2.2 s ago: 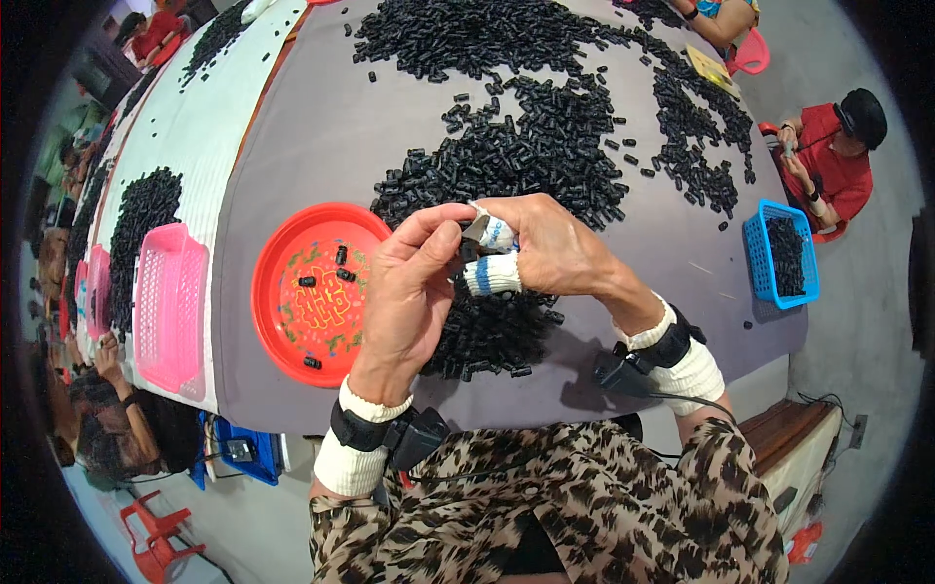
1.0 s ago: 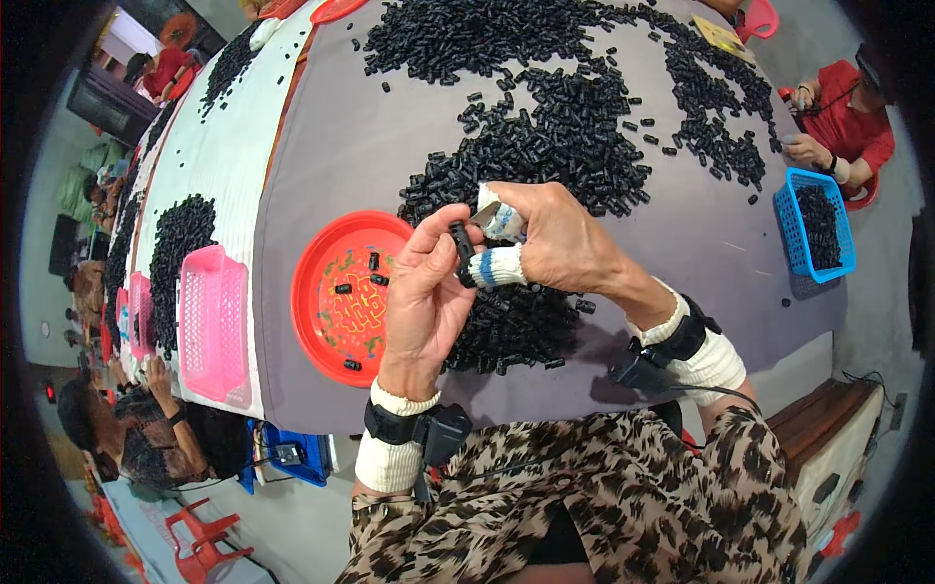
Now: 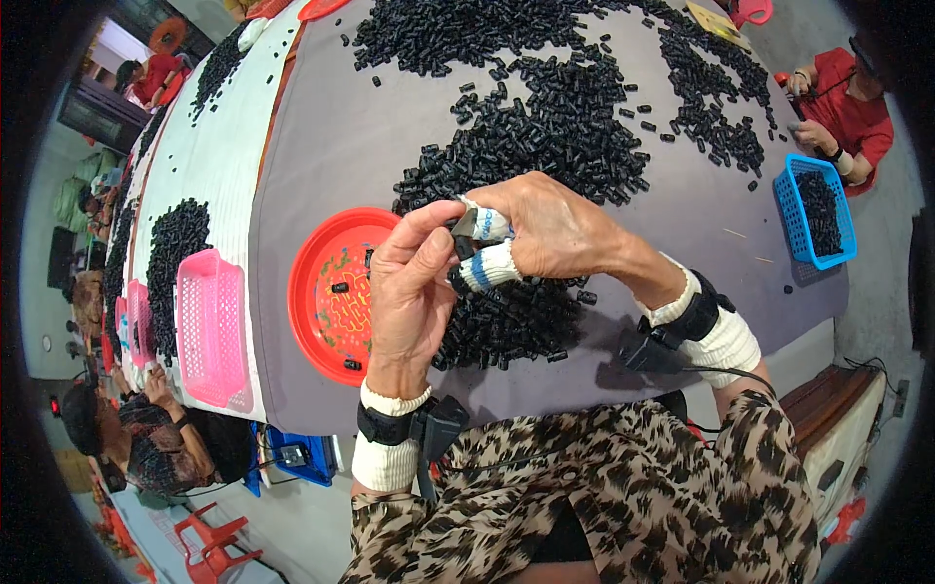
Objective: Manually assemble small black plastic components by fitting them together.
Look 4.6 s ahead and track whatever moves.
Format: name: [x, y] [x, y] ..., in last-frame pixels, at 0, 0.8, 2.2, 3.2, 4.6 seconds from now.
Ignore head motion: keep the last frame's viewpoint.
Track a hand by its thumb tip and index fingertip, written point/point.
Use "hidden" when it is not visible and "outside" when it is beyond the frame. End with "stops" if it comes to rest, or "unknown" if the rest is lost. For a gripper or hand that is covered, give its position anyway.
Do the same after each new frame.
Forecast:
small metal trimming blade: [465, 223] [531, 193] [417, 207] [461, 201] [452, 212]
black plastic cylinder: [462, 245] [309, 277] stops
black plastic cylinder: hidden hidden [397, 232] [435, 219] [447, 236]
left hand: [439, 231]/[453, 204] [488, 275]/[479, 257] [368, 232]/[387, 201] [409, 215]/[424, 189] [420, 226]/[437, 196]
right hand: [464, 275]/[489, 239] [539, 221]/[548, 218] [418, 276]/[434, 232] [455, 254]/[459, 220] [462, 277]/[470, 233]

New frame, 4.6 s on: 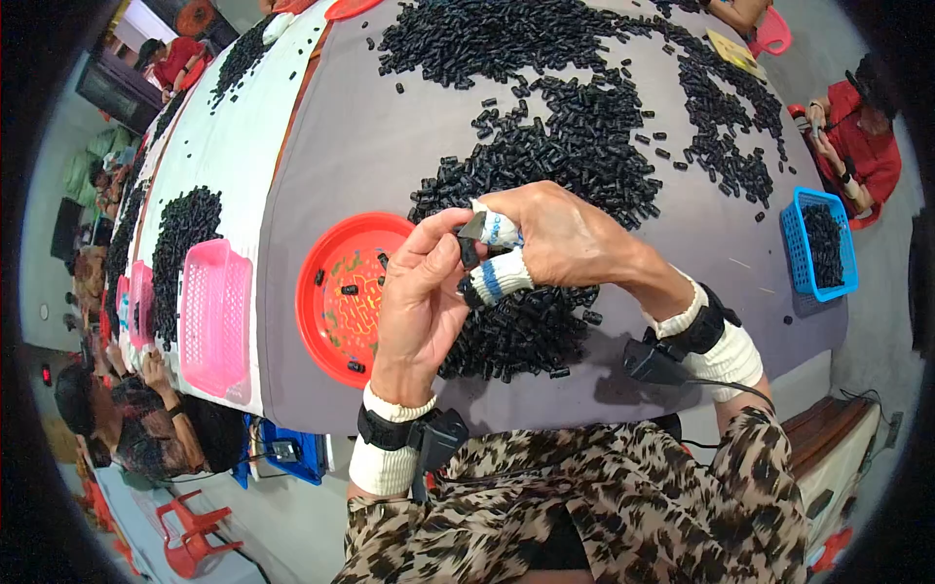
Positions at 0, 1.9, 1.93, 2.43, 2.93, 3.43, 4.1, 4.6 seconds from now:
small metal trimming blade: [473, 226] [480, 237] [482, 234] [500, 216] [488, 230] [484, 240] [500, 203] [571, 196]
black plastic cylinder: [467, 250] [467, 243] [468, 241] [482, 242] [477, 251] [476, 248] [388, 246] [355, 272]
left hand: [442, 238]/[460, 210] [456, 231]/[473, 211] [454, 230]/[473, 209] [472, 227]/[486, 207] [450, 237]/[478, 212] [456, 240]/[480, 212] [387, 238]/[394, 222] [519, 268]/[519, 254]
right hand: [479, 291]/[489, 249] [485, 288]/[494, 250] [484, 289]/[493, 251] [485, 274]/[506, 243] [489, 283]/[500, 248] [482, 280]/[500, 249] [494, 252]/[512, 231] [578, 221]/[590, 220]

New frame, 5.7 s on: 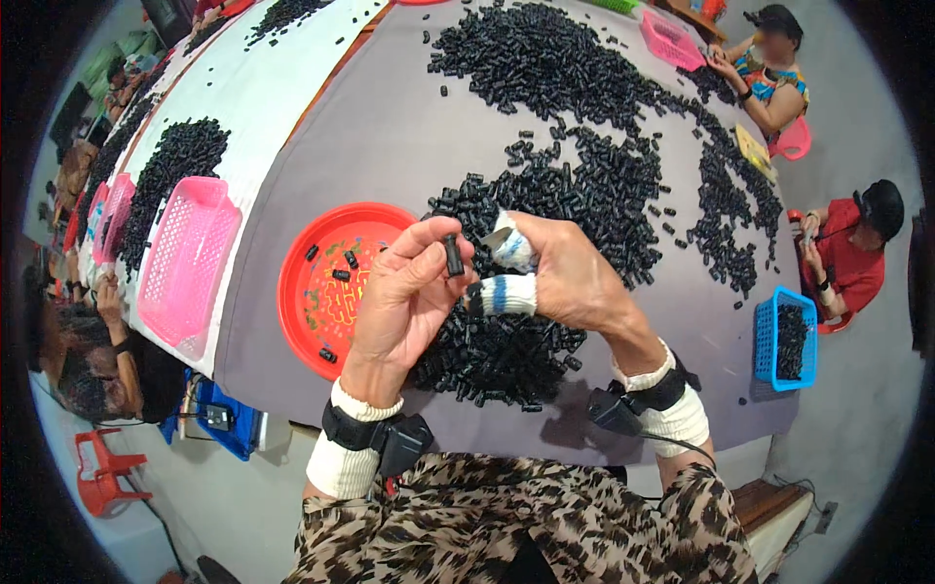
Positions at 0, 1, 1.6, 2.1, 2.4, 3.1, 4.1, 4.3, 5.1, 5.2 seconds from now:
small metal trimming blade: [497, 238] [519, 244] [562, 248] [562, 253] [556, 255] [544, 261] stops
black plastic cylinder: [453, 255] [495, 258] [545, 261] [548, 263] [545, 268] [544, 279] [544, 284] stops
left hand: [429, 247]/[447, 223] [474, 247]/[495, 226] [524, 251]/[533, 228] [529, 245]/[544, 226] [525, 248]/[541, 234] [528, 254]/[544, 243] [525, 258]/[542, 248] stops
right hand: [476, 294]/[498, 262] [497, 291]/[516, 270] [544, 283]/[553, 271] [546, 288]/[549, 274] [539, 298]/[545, 277] [536, 307]/[542, 287] [537, 309]/[546, 290] [536, 310]/[544, 291] [535, 319]/[547, 292] [534, 322]/[547, 293]

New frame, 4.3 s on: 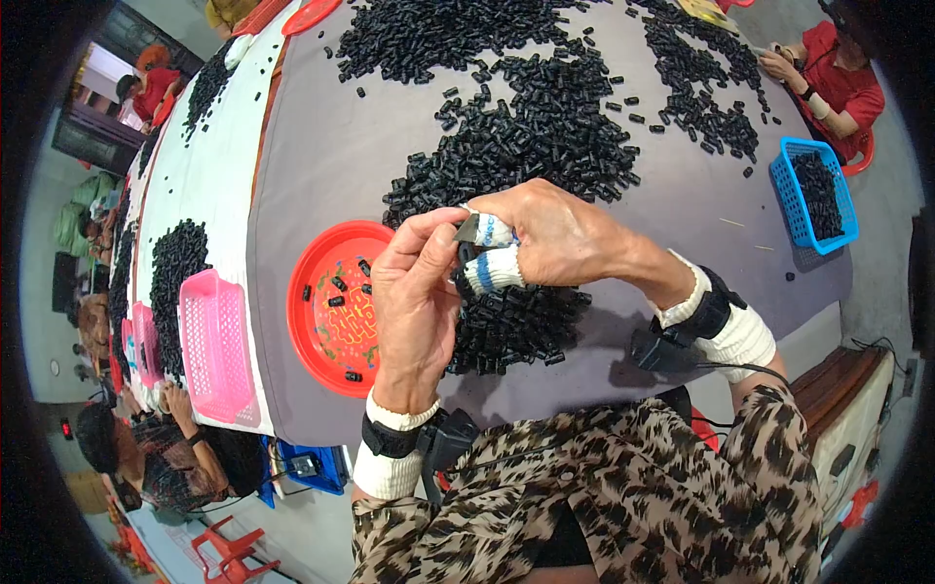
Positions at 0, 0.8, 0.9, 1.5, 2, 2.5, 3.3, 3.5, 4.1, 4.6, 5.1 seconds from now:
small metal trimming blade: [467, 229] [472, 221] [471, 222] [474, 235] [469, 218] [465, 213] [518, 180] [534, 178] [536, 191] [478, 195] [456, 204]
black plastic cylinder: [465, 250] [466, 246] [465, 247] [465, 242] [463, 242] [456, 239] [349, 294] stops
black plastic cylinder: hidden hidden hidden hidden hidden hidden hidden hidden hidden [445, 241] [429, 226]
left hand: [443, 228]/[457, 210] [438, 228]/[458, 208] [439, 229]/[459, 209] [442, 226]/[459, 206] [455, 231]/[455, 208] [438, 232]/[448, 206] [468, 243]/[465, 230] [484, 236]/[483, 222] [498, 234]/[502, 224] [438, 250]/[435, 227] [414, 242]/[418, 211]
right hand: [471, 274]/[485, 247] [477, 282]/[487, 248] [476, 286]/[487, 249] [473, 280]/[491, 252] [471, 272]/[485, 241] [467, 268]/[482, 239] [525, 214]/[532, 216] [538, 211]/[543, 213] [537, 222]/[543, 224] [468, 239]/[480, 225] [443, 249]/[459, 231]

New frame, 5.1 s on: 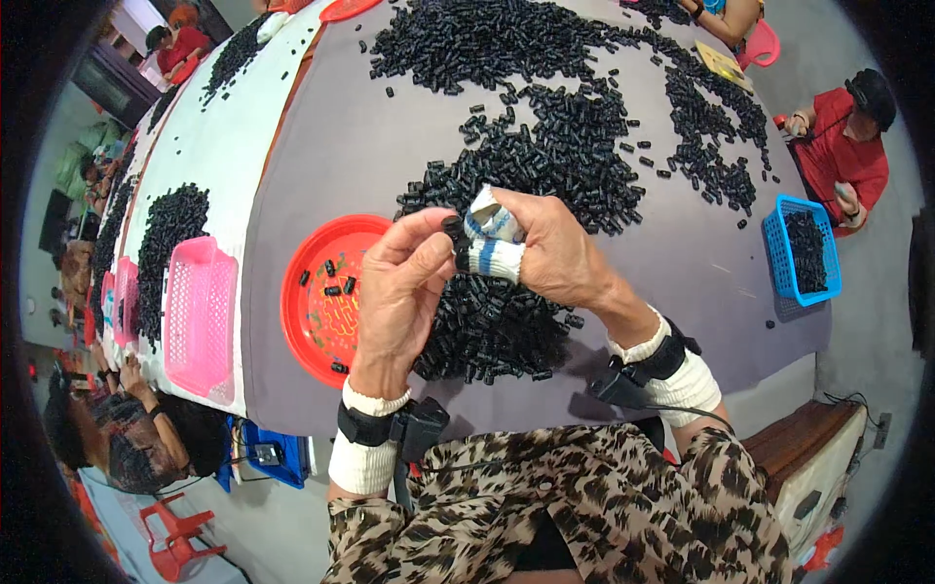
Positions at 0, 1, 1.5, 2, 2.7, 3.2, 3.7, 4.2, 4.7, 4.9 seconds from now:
small metal trimming blade: [484, 215] [465, 221] [466, 227] [488, 225] [507, 216] [500, 220] [485, 230] [485, 237] [494, 226] [490, 230]
black plastic cylinder: [454, 231] [454, 246] [467, 248] [473, 238] [478, 233] [479, 239] [476, 251] stops
left hand: [439, 243]/[446, 215] [431, 237]/[449, 210] [438, 234]/[461, 212] [449, 230]/[461, 207] [454, 225]/[469, 198] [452, 226]/[472, 204] [455, 228]/[472, 213] [462, 233]/[477, 219] [456, 228]/[477, 213] [453, 231]/[478, 217]
right hand: [466, 254]/[480, 240] [465, 279]/[481, 248] [478, 280]/[490, 251] [481, 275]/[502, 251] [485, 256]/[498, 247] [481, 270]/[493, 248] [476, 286]/[500, 255] [475, 289]/[494, 262] [483, 285]/[497, 258] [484, 290]/[491, 256]

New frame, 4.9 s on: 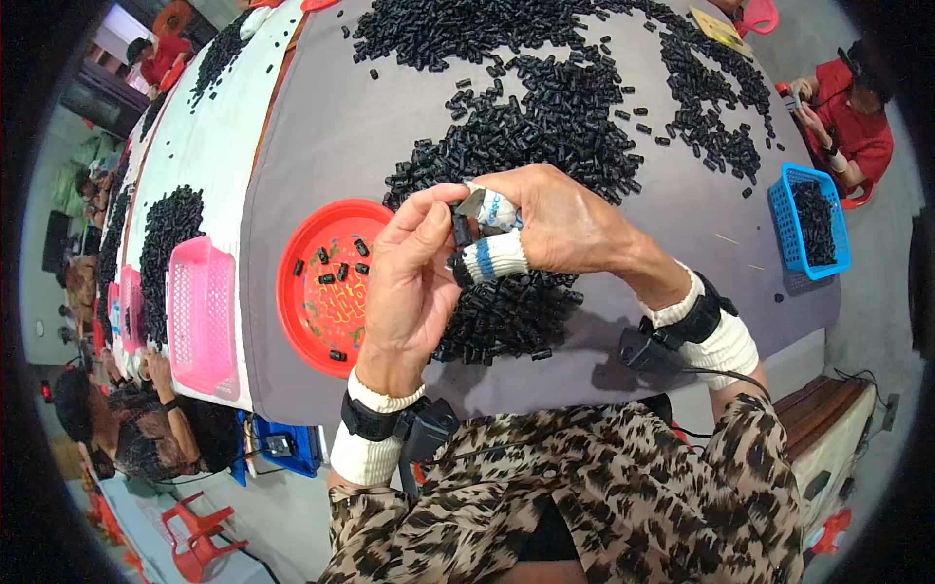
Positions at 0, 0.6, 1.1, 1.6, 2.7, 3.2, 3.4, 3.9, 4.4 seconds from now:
small metal trimming blade: [472, 203] [469, 219] [465, 202] [469, 216] [525, 221] [494, 222] [480, 213] [456, 230] [458, 238]
black plastic cylinder: [460, 226] [463, 237] [452, 225] [460, 235] [510, 242] [466, 249] [454, 240] [443, 257] [452, 260]
left hand: [430, 206]/[456, 190] [443, 210]/[462, 195] [424, 209]/[448, 190] [434, 215]/[455, 196] [491, 240]/[503, 216] [447, 240]/[470, 217] [435, 231]/[459, 206] [417, 247]/[441, 218] [430, 241]/[452, 219]
right hand: [468, 266]/[475, 230] [464, 268]/[483, 238] [455, 265]/[478, 230] [460, 269]/[491, 237] [499, 269]/[511, 241] [473, 273]/[489, 243] [462, 273]/[483, 242] [447, 289]/[464, 250] [454, 289]/[475, 253]

